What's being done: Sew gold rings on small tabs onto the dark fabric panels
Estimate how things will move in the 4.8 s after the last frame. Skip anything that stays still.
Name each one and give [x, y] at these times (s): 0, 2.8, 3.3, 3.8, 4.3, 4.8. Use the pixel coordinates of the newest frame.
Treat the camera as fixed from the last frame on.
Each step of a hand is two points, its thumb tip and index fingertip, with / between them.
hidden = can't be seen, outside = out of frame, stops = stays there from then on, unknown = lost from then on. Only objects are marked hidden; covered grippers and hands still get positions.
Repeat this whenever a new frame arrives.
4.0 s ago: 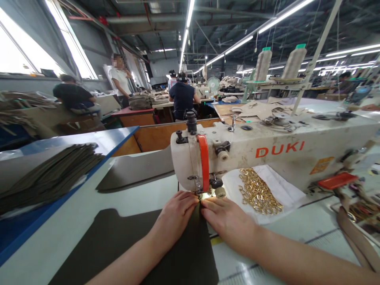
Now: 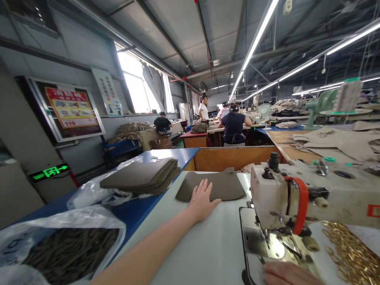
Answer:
dark fabric panel: [140, 173] outside outside [211, 260] stops
small dark fabric tab: hidden hidden hidden outside [257, 248] [259, 249]
left hand: [204, 183]/[202, 175] [76, 244]/[79, 246] unknown

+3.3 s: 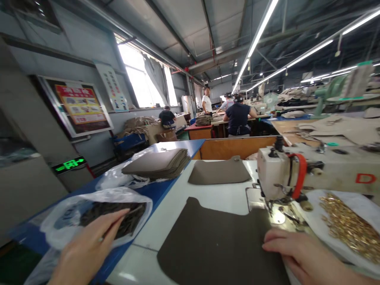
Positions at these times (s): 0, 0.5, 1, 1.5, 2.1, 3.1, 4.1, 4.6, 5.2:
dark fabric panel: [220, 245] [227, 218] stops
small dark fabric tab: hidden [269, 235] [260, 213] [262, 215] [262, 215] [262, 214] [267, 222] [268, 227] [272, 235]
gold ring: hidden hidden hidden hidden hidden [316, 205] [274, 222] [274, 229] [280, 238]
right hand: [280, 252]/[259, 253] [274, 235]/[271, 237] [324, 212]/[324, 219] [319, 206]/[320, 212] [310, 208]/[313, 208] [319, 209]/[319, 209] [282, 230]/[279, 231] [276, 229]/[278, 234] [281, 237]/[278, 235]

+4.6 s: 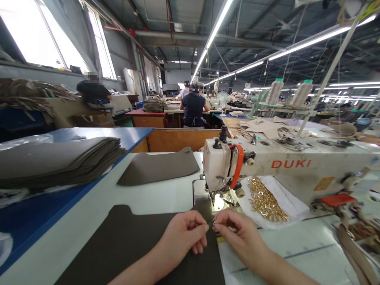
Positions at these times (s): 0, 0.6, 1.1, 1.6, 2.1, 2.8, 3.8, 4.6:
dark fabric panel: [147, 250] [147, 250] [147, 250] [147, 250] [147, 250] [147, 250] [147, 250] [164, 263]
small dark fabric tab: [209, 226] [212, 234] [211, 228] [207, 231] [205, 231] [210, 225] [218, 229] [218, 225]
gold ring: [214, 226] [218, 237] [212, 228] [211, 228] [206, 230] [209, 224] [212, 227] [212, 221]
left hand: [211, 226]/[205, 232] [214, 237]/[209, 242] [216, 230]/[209, 234] [213, 231]/[208, 227] [199, 238]/[202, 237] [210, 231]/[207, 224] [203, 224]/[206, 217] [210, 220]/[213, 227]
right hand: [216, 227]/[217, 231] [219, 237]/[217, 234] [212, 231]/[212, 228] [211, 229]/[213, 226] [210, 251]/[212, 237] [212, 230]/[217, 231] [221, 230]/[223, 233] [214, 220]/[216, 222]

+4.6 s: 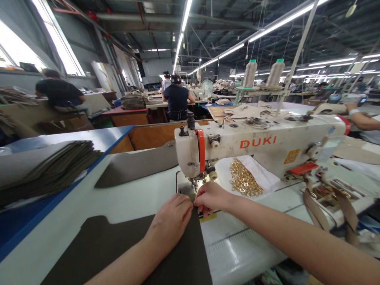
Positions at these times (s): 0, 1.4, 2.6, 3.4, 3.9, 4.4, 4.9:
dark fabric panel: [134, 253] [133, 243] [134, 240] [132, 247] [139, 238] [147, 225] [148, 223]
small dark fabric tab: [198, 210] [197, 205] [197, 205] [195, 205] [196, 196] [196, 188] [197, 187]
left hand: [190, 207]/[194, 212] [190, 206]/[195, 212] [190, 204]/[195, 209] [189, 206]/[196, 209] [191, 197]/[197, 200] [193, 187]/[198, 191] [194, 187]/[198, 191]
right hand: [196, 206]/[197, 207] [201, 227]/[196, 221] [197, 228]/[193, 225] [198, 225]/[194, 219] [200, 214]/[198, 212] [202, 204]/[199, 202] [202, 205]/[199, 202]

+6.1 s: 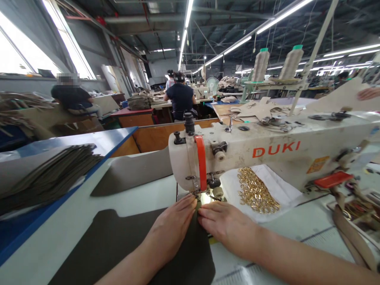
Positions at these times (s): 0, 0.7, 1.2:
dark fabric panel: [142, 252] [144, 239] [144, 242]

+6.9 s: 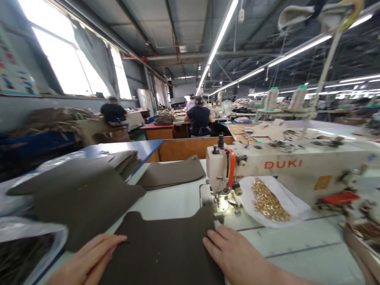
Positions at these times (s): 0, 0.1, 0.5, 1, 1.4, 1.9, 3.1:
dark fabric panel: [166, 249] [168, 245] [165, 226] stops
small dark fabric tab: [125, 241] [168, 227] [202, 207] [202, 206] [204, 208] [205, 208] [212, 216]
gold ring: hidden hidden hidden hidden hidden [255, 195] [221, 214]
left hand: [110, 250]/[122, 241] [159, 235]/[167, 232] [197, 207]/[201, 207] [200, 207]/[200, 204] [202, 209]/[202, 205] [203, 211]/[204, 207] [205, 221]/[210, 220]
right hand: [212, 259]/[205, 242] [214, 257]/[208, 243] [264, 194]/[257, 194] [251, 194]/[254, 193] [264, 194]/[256, 193] [252, 197]/[255, 197] [221, 215]/[222, 215]

